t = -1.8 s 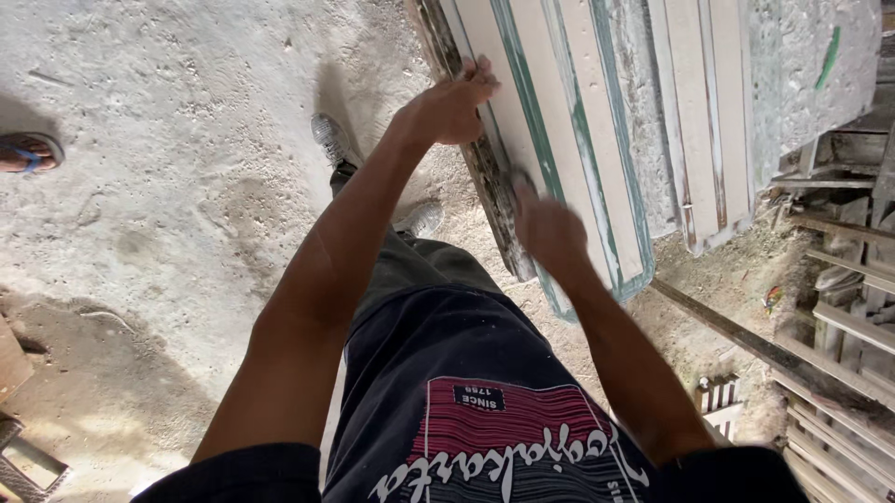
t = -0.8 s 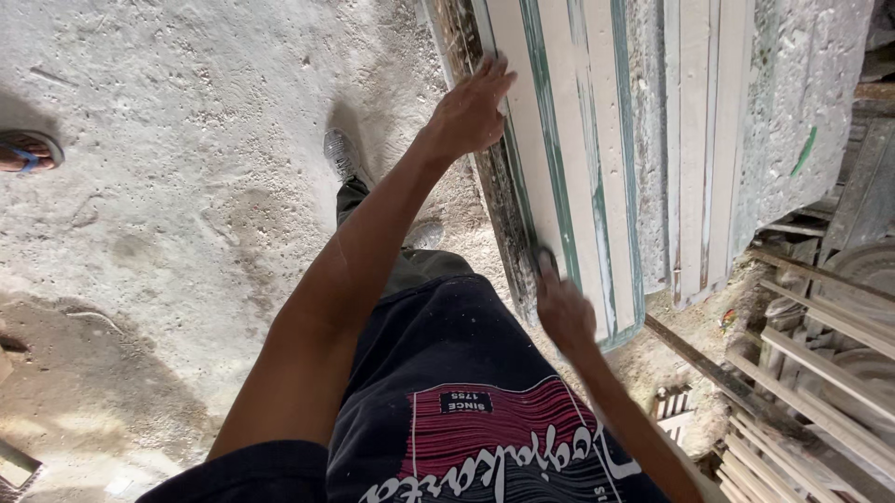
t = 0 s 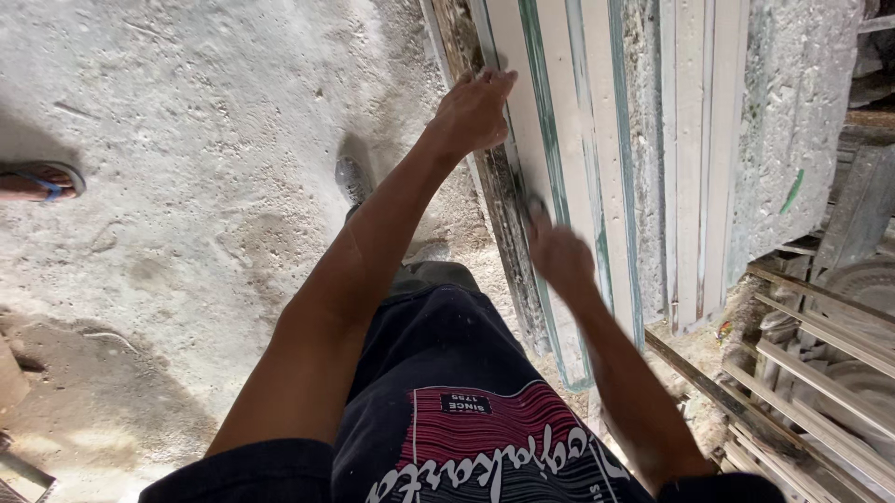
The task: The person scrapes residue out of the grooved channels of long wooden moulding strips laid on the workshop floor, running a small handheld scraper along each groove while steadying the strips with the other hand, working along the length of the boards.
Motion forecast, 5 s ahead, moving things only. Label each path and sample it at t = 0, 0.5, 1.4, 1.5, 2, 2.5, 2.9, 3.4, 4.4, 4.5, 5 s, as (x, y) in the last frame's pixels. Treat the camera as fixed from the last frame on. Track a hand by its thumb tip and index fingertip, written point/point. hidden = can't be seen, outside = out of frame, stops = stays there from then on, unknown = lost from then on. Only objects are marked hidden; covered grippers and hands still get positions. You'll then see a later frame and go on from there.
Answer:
small metal scraper with red handle: (536, 212) (539, 243) (486, 51) (484, 39) outside (499, 55) (509, 134) outside outside outside outside
left hand: (486, 118)/(511, 67) (487, 96)/(511, 36) outside outside outside outside outside outside outside outside outside
right hand: (529, 223)/(537, 197) (524, 240)/(535, 214) (481, 83)/(488, 45) (480, 80)/(487, 44) (465, 4)/outside (492, 76)/(499, 54) (495, 137)/(505, 107) outside outside outside outside

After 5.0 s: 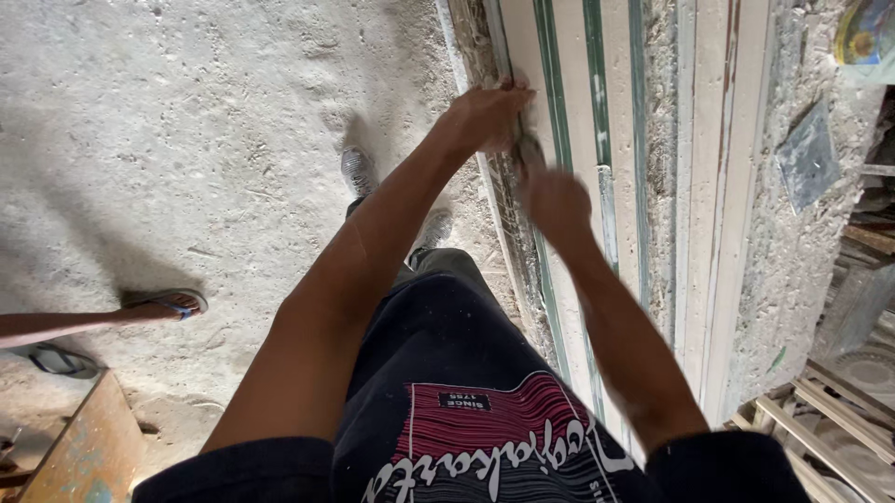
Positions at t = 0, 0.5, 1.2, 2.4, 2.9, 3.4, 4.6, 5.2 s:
small metal scraper with red handle: (529, 154) (535, 198) (528, 107) (504, 90) (514, 116) (502, 29) outside outside
left hand: (503, 128)/(532, 86) (492, 78)/(521, 25) (503, 46)/outside outside outside outside outside outside
right hand: (523, 174)/(533, 155) (526, 206)/(538, 181) (516, 116)/(529, 99) (497, 107)/(507, 82) (501, 122)/(512, 87) (485, 33)/outside outside outside

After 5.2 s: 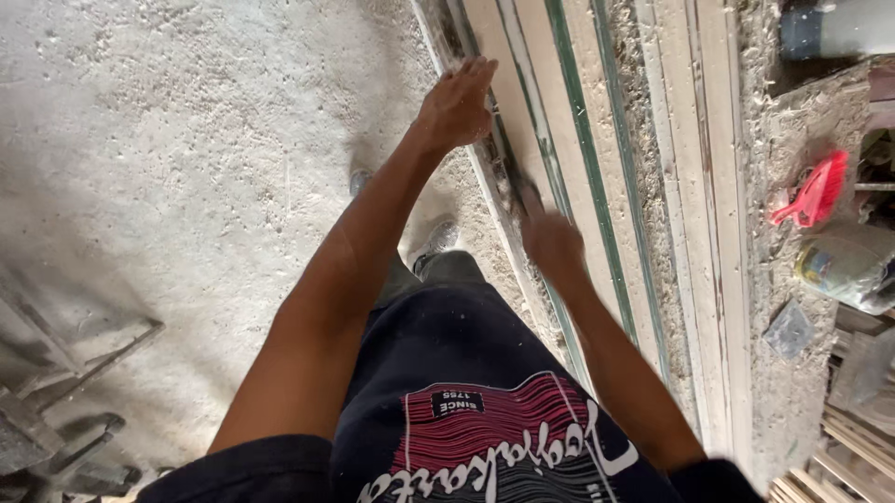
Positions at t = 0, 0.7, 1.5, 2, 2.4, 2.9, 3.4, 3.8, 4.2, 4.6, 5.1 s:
small metal scraper with red handle: (527, 197) (533, 212) (493, 111) (498, 135) (451, 60) outside outside outside (452, 229) (449, 215) (385, 48)
left hand: (476, 111)/(496, 58) (461, 95)/(473, 40) outside outside outside outside outside outside outside outside outside
right hand: (518, 211)/(527, 181) (519, 212)/(531, 182) (484, 129)/(492, 91) (484, 142)/(490, 109) (456, 88)/(453, 38) (421, 11)/outside outside outside (443, 243)/(454, 235) (431, 207)/(442, 209) (354, 41)/(386, 43)

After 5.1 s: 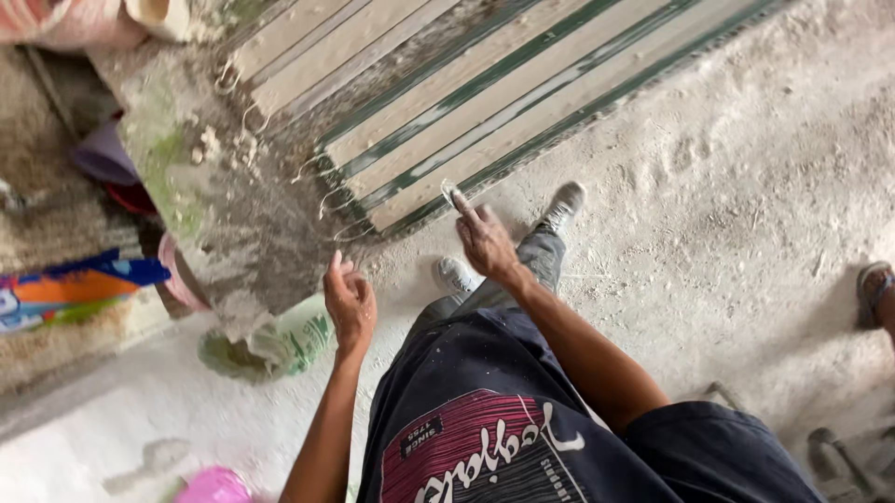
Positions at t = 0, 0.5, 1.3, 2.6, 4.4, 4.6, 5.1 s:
small metal scraper with red handle: (457, 201) (660, 79) (591, 138) outside outside outside outside
left hand: (361, 280)/(339, 252) (425, 214)/(417, 183) (612, 59)/(564, 12) (559, 86)/(523, 36) outside outside outside
right hand: (456, 225)/(453, 200) (646, 113)/(638, 99) (632, 142)/(620, 138) (835, 27)/outside outside outside outside

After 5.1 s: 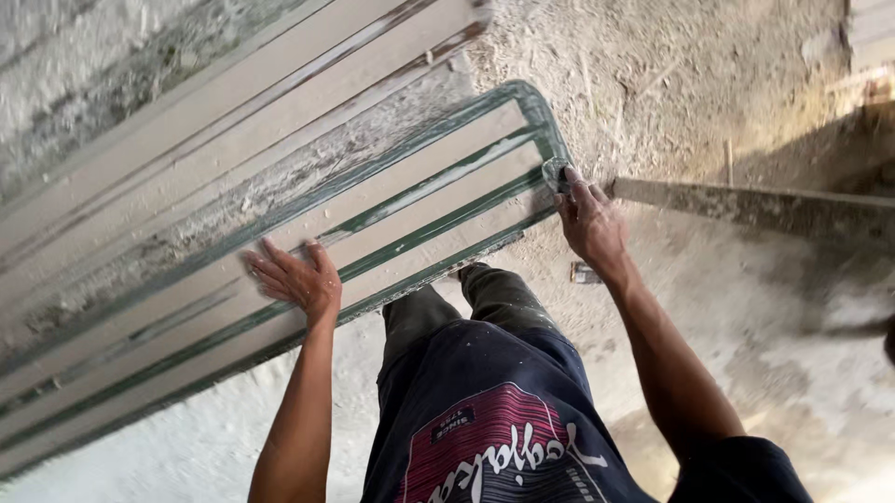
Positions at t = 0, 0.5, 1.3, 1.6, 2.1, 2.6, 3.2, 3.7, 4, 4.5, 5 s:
small metal scraper with red handle: (559, 179) (537, 124) (469, 129) (523, 93) (521, 82) (429, 114) (359, 148) (293, 184) (371, 145) (291, 182) (213, 213)
left hand: (311, 242)/(261, 240) (309, 226)/(267, 229) (322, 236)/(277, 274) (324, 228)/(275, 268) (324, 219)/(270, 254) (324, 212)/(268, 244) (317, 211)/(260, 240) (313, 218)/(248, 244) (320, 213)/(252, 242) (323, 210)/(259, 236) (322, 212)/(257, 236)
right hand: (564, 194)/(570, 165) (559, 125)/(528, 122) (499, 127)/(478, 123) (538, 108)/(508, 95) (533, 99)/(493, 89) (449, 120)/(429, 109) (377, 148)/(363, 137) (313, 182)/(312, 164) (377, 154)/(359, 144) (306, 184)/(303, 167) (224, 213)/(228, 193)

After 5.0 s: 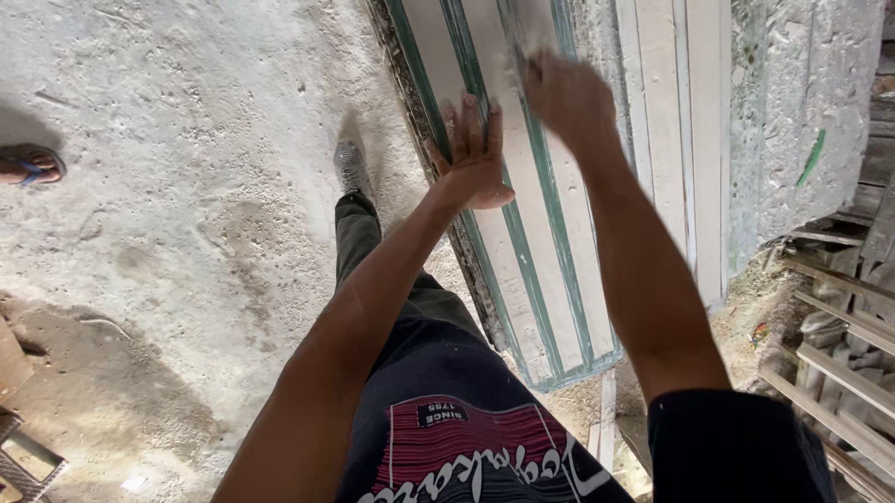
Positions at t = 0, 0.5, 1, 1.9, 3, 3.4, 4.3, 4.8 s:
small metal scraper with red handle: (531, 59) (539, 91) (587, 310) (610, 366) (602, 342) (567, 174) (545, 204) (545, 145)
left hand: (509, 192)/(492, 102) (515, 197)/(494, 105) (507, 199)/(488, 112) (490, 192)/(466, 100) (490, 193)/(473, 104) (496, 193)/(474, 96) (507, 199)/(482, 107) (495, 111)/(453, 10)
right hand: (533, 82)/(546, 82) (534, 104)/(543, 94) (584, 325)/(587, 299) (604, 371)/(606, 354) (597, 347)/(599, 331) (568, 199)/(571, 183) (536, 210)/(548, 188) (534, 148)/(543, 126)

